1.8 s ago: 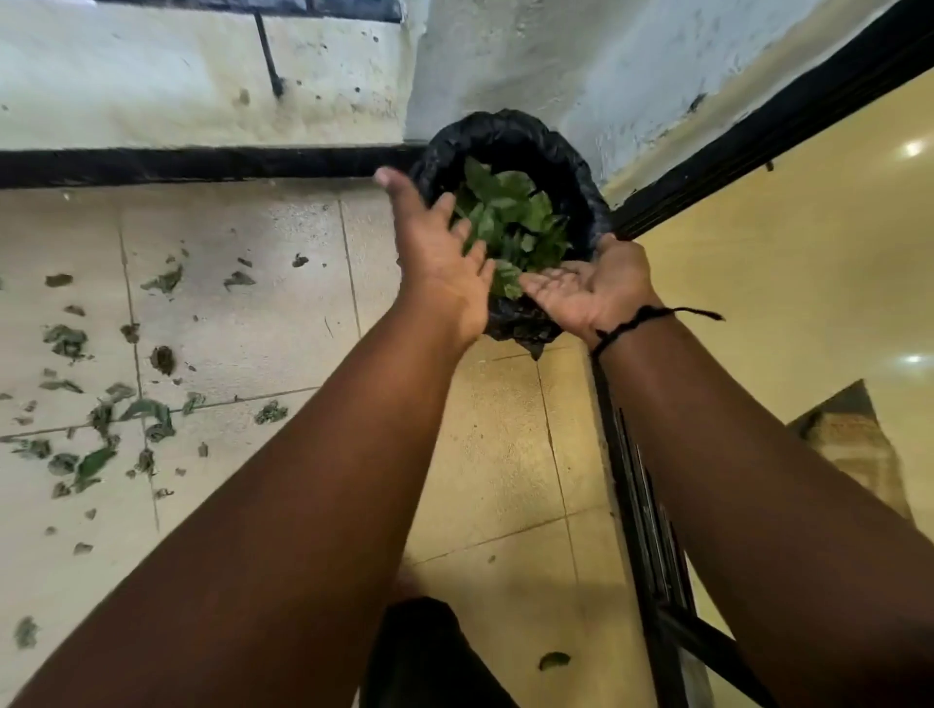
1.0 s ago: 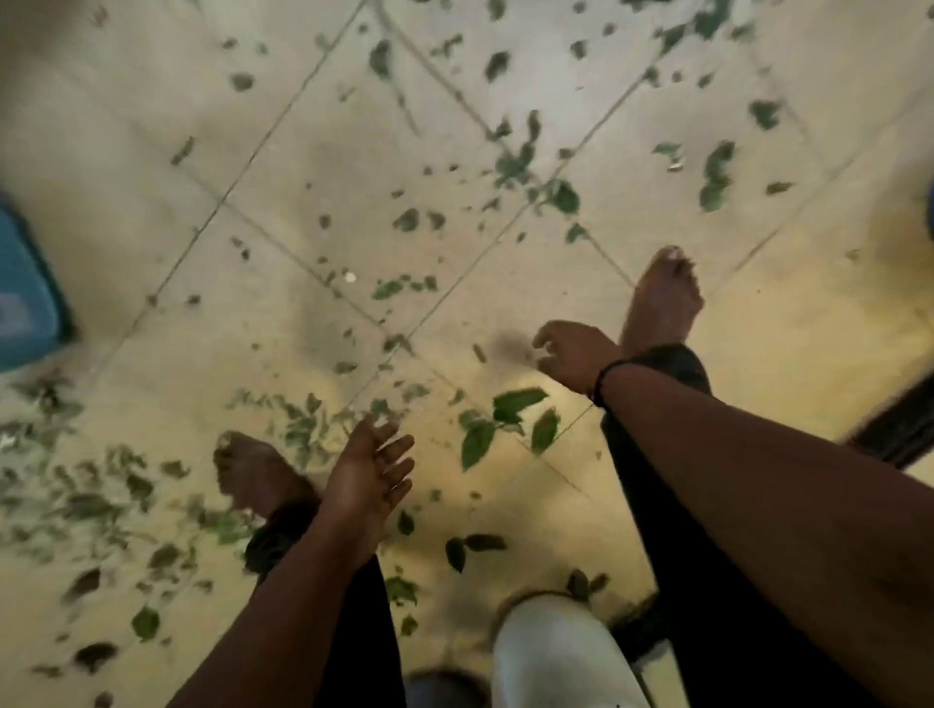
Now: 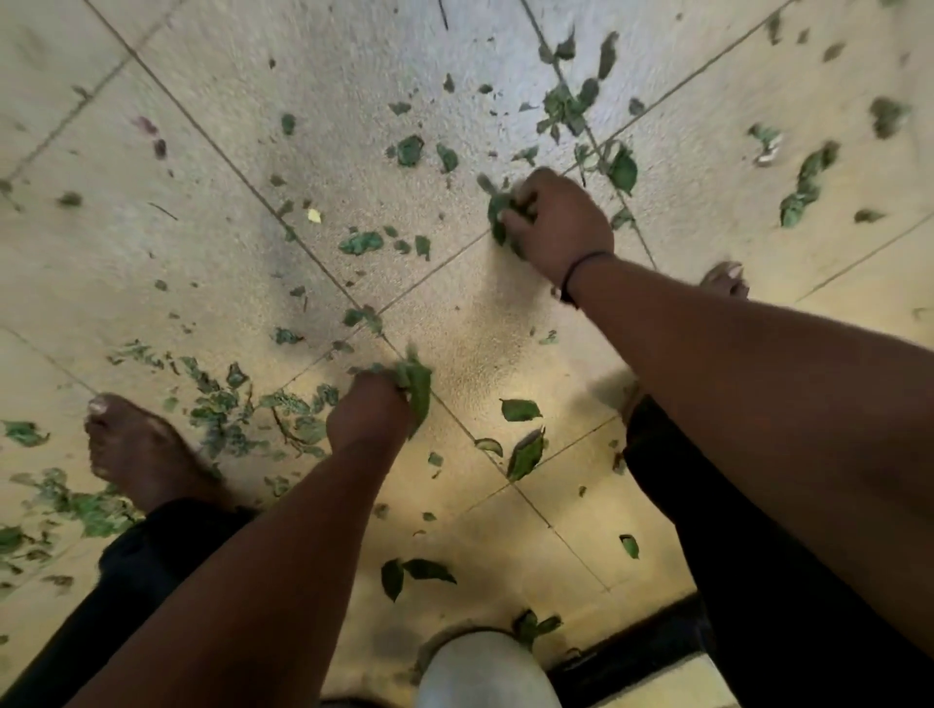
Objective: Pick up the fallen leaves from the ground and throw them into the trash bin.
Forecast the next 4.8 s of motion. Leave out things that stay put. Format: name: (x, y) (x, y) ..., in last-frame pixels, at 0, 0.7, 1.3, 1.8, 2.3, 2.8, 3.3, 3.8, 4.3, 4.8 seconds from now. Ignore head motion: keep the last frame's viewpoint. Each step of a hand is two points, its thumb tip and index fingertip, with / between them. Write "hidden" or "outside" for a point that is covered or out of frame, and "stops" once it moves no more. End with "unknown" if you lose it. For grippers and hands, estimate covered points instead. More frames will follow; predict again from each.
small bunch of green leaves: (504, 216) (507, 187) (498, 186) (409, 266) (389, 245) (481, 239) (435, 430) (384, 489) (322, 487) (339, 462)
left hand: (408, 382)/(397, 393) (407, 260)/(362, 242) (401, 268)/(368, 236) (359, 251)/(307, 219) (291, 273)/(292, 270) (358, 284)/(357, 283) (456, 446)/(465, 402) (403, 503)/(406, 468) (353, 495)/(366, 456) (346, 477)/(356, 428)
right hand: (502, 210)/(517, 203) (506, 209)/(526, 212) (504, 187)/(501, 160) (402, 287)/(409, 285) (382, 253)/(385, 256) (476, 260)/(474, 201) (432, 465)/(445, 477) (550, 466)/(528, 449) (524, 419)/(520, 402) (514, 377)/(533, 381)

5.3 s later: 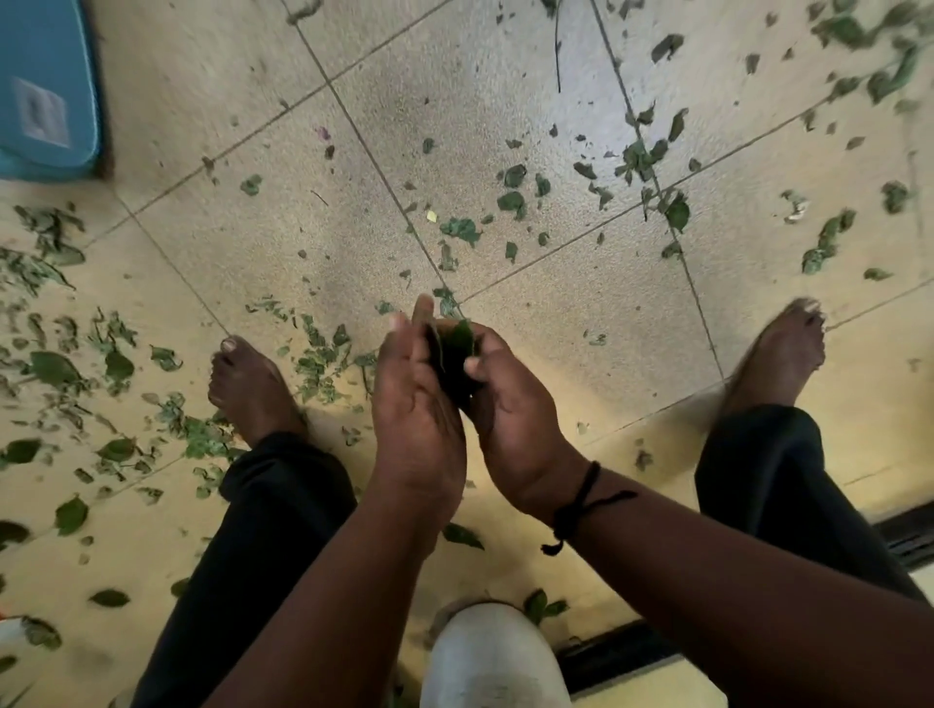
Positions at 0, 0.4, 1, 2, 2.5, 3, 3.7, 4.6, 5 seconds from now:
small bunch of green leaves: (452, 359) (577, 331) outside hidden hidden hidden hidden hidden hidden
large bunch of green leaves: hidden hidden hidden hidden hidden hidden hidden (116, 447) (78, 484)
left hand: (419, 315)/(443, 300) (588, 368)/(578, 272) outside (663, 325)/(633, 261) (489, 408)/(437, 343) (229, 335)/(142, 282) (14, 534)/(14, 548) (120, 442)/(120, 463) (78, 481)/(87, 482)
right hand: (454, 360)/(424, 344) (566, 258)/(530, 277) outside (669, 295)/(687, 264) (499, 377)/(509, 310) (340, 396)/(326, 293) (23, 488)/outside (42, 375)/(40, 368) (3, 472)/outside

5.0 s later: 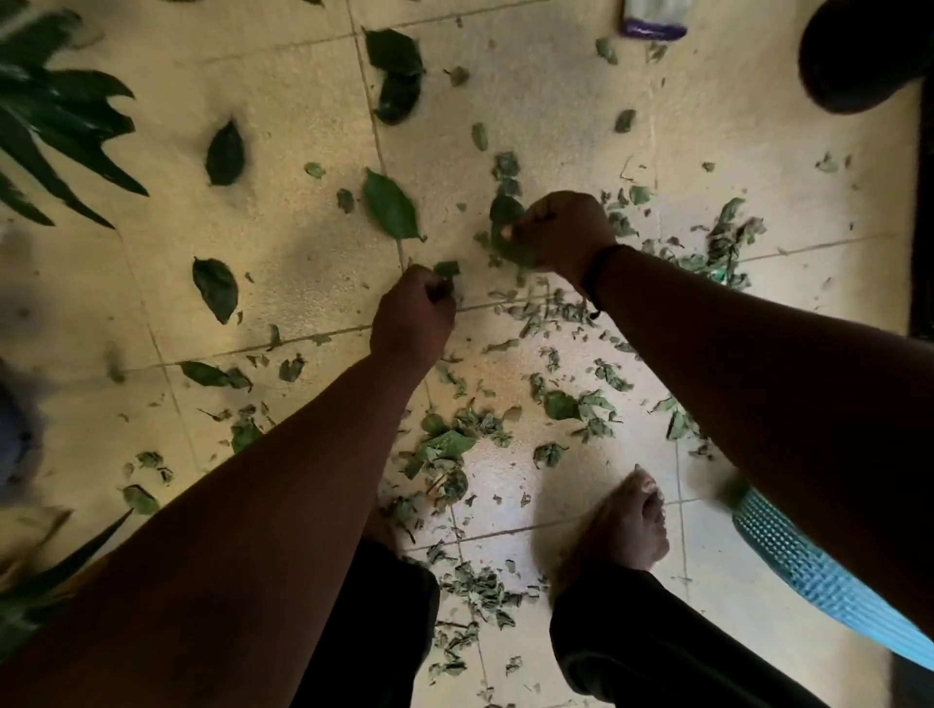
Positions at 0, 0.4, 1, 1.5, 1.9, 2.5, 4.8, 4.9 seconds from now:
large bunch of green leaves: (442, 277) (390, 205) (398, 217) (153, 339) (254, 124) (298, 179) (203, 409) (213, 417)
left hand: (449, 293)/(438, 280) (398, 215)/(387, 211) (397, 211)/(391, 218) (169, 313)/(182, 304) (215, 43)/(254, 51) (263, 120)/(302, 107) (154, 386)/(187, 372) (158, 401)/(202, 380)
right hand: (503, 234)/(521, 234) (496, 205)/(517, 229) (478, 245)/(495, 249) (150, 312)/(189, 335) (272, 106)/(328, 82) (371, 46)/outside (117, 179)/(103, 158) (162, 179)/(162, 165)

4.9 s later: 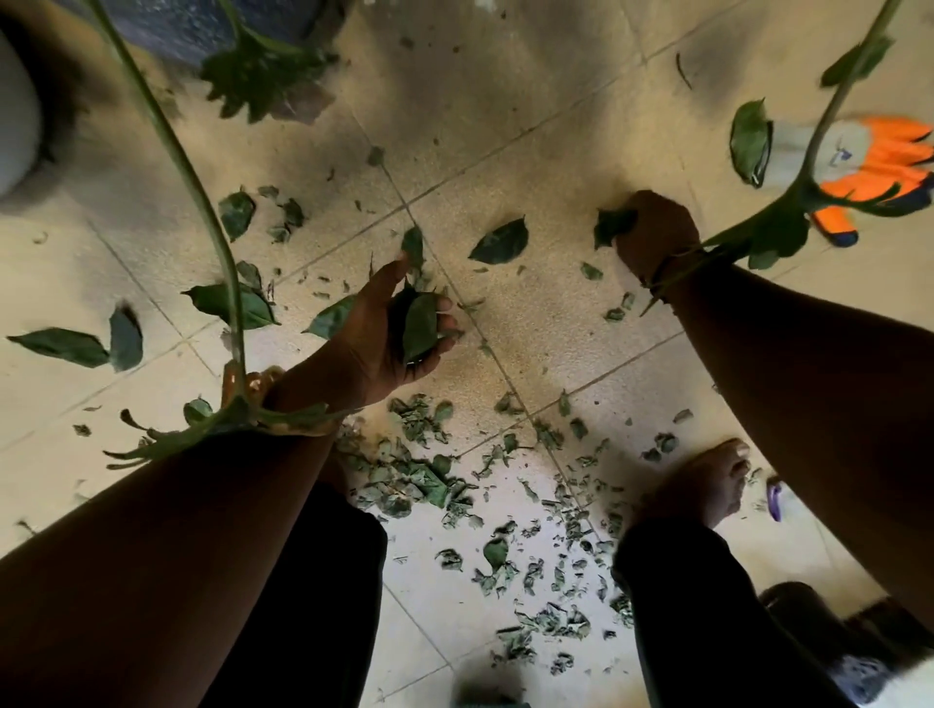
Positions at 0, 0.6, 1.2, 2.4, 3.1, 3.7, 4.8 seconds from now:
large bunch of green leaves: (416, 326) (343, 349) (238, 391) (216, 305) (139, 470) (207, 469) outside
left hand: (407, 263)/(450, 308) (333, 295)/(379, 327) (237, 326)/(290, 368) (204, 299)/(198, 307) (145, 463)/(153, 464) (164, 450)/(198, 446) outside
right hand: (616, 221)/(617, 200) (482, 280)/(471, 244) (421, 257)/(417, 235) (283, 395)/(270, 362) (287, 396)/(286, 380) (149, 444)/(166, 432) outside

